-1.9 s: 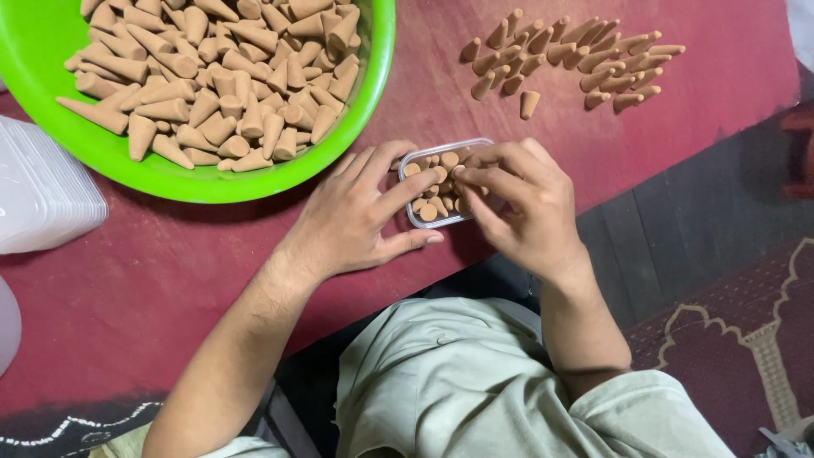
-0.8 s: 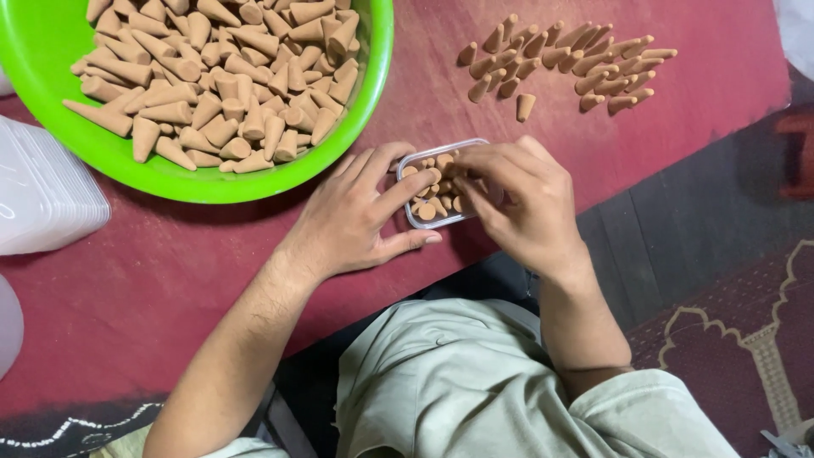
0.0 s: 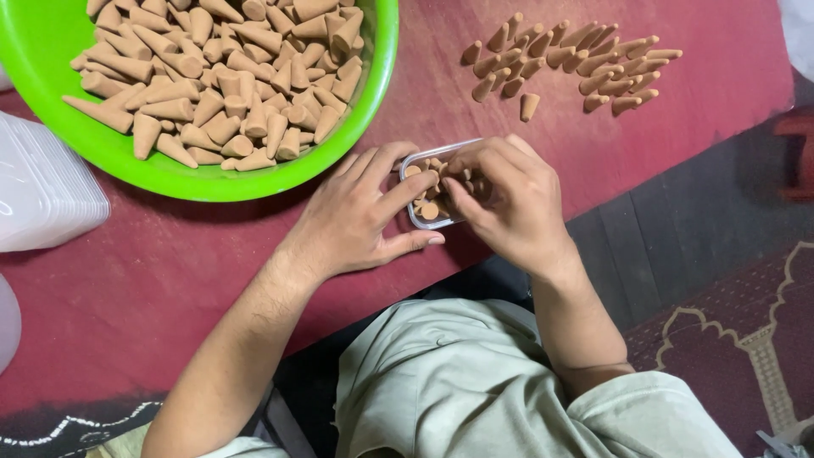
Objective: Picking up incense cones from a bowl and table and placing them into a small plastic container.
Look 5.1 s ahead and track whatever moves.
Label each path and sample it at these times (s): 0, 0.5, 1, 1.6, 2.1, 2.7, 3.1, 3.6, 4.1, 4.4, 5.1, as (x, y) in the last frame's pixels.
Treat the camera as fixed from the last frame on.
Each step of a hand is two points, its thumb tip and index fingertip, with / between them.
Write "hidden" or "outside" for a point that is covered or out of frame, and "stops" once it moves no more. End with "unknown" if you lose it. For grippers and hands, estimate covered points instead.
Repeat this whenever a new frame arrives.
tan incense cone: (529, 107) (529, 107) (529, 107) (529, 107) (531, 102) (465, 203) (448, 193) stops
tan incense cone: (532, 67) (532, 67) (532, 67) (532, 67) (532, 67) (532, 67) (532, 67) (532, 67) (532, 67) (532, 67) (561, 108)
left hand: (445, 236)/(433, 176) (447, 238)/(428, 171) (445, 236)/(437, 171) (449, 235)/(432, 178) (440, 219)/(430, 219) (438, 211)/(423, 220) (437, 206)/(415, 221) (437, 210)/(416, 223) (437, 217)/(427, 222) (430, 208)/(414, 226) (426, 202)/(418, 219)
right hand: (443, 177)/(454, 175) (443, 182)/(445, 178) (443, 202)/(446, 183) (524, 182)/(520, 170) (522, 118)/(538, 89) (467, 207)/(474, 211) (454, 193)/(456, 199) (449, 210)/(458, 209) (516, 163)/(511, 150) (548, 91)/(554, 64) (560, 107)/(579, 124)

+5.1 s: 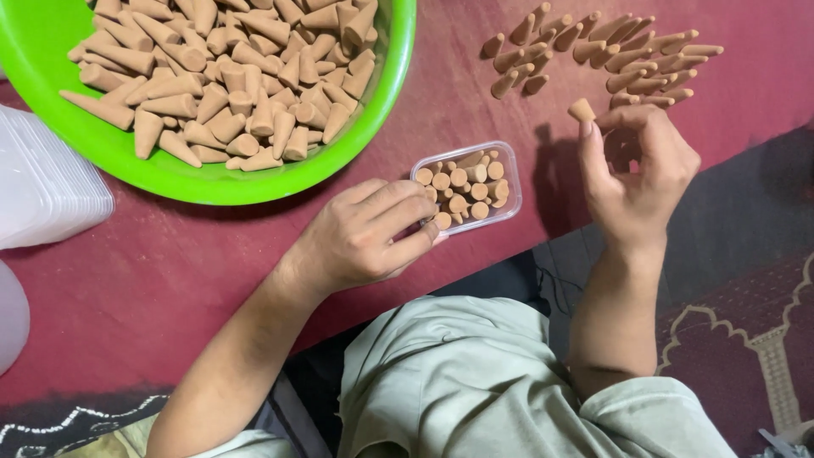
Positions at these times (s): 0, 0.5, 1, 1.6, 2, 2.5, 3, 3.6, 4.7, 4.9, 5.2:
tan incense cone: (582, 112) (547, 155) (468, 209) (436, 207) (439, 204) hidden hidden hidden hidden hidden hidden
tan incense cone: hidden hidden hidden hidden hidden hidden (604, 69) (574, 131) hidden hidden hidden
pale tan incense cone: hidden hidden hidden hidden hidden hidden hidden hidden hidden outside (536, 148)
left hand: (434, 214)/(425, 230) (444, 223)/(432, 230) (444, 227)/(434, 231) (441, 224)/(433, 229) (444, 230)/(440, 228) (451, 228)/(443, 217) (452, 228)/(438, 215) (455, 234)/(462, 175) (445, 231)/(460, 180) (440, 218)/(455, 181) (452, 214)/(458, 179)
right hand: (581, 111)/(600, 130) (549, 166)/(550, 147) (472, 211)/(472, 201) (455, 207)/(445, 216) (472, 213)/(451, 221) (613, 83)/(627, 68) (606, 59)/(618, 69) (574, 127)/(588, 123) unknown

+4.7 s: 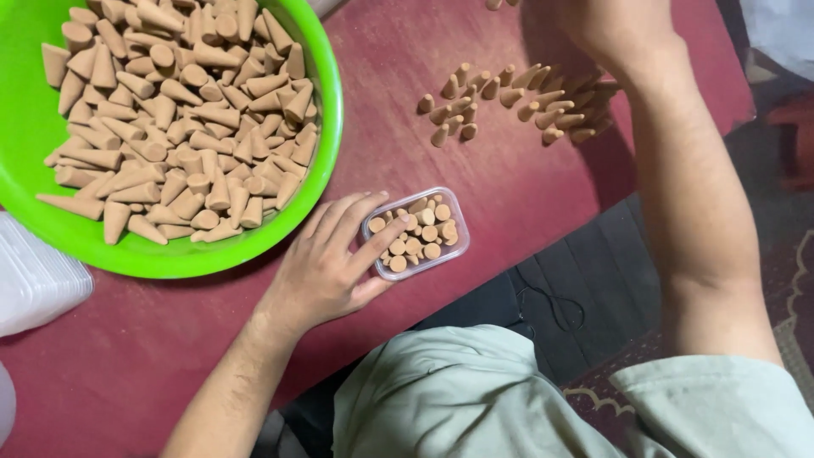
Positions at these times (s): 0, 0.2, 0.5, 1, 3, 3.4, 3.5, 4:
pale tan incense cone: hidden (568, 9) (462, 189) (408, 195) (412, 205) stops
pale tan incense cone: hidden hidden hidden hidden hidden hidden (556, 88) (503, 184)
left hand: (403, 269)/(407, 222) (396, 258)/(402, 224) (403, 254)/(404, 222) (400, 250)/(403, 218) (400, 262)/(394, 211) (395, 262)/(392, 216) (396, 259)/(397, 217) (421, 274)/(436, 243)

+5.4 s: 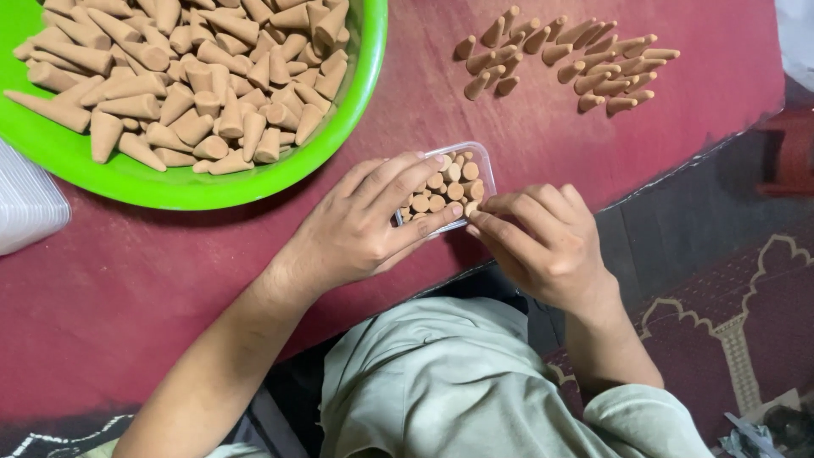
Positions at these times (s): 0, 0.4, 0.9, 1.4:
left hand: (434, 218)/(463, 206) (442, 228)/(463, 216) (447, 235)/(453, 194) (452, 236)/(458, 173)
right hand: (471, 220)/(477, 214) (462, 222)/(488, 227) (478, 206)/(473, 198) (470, 222)/(488, 188)

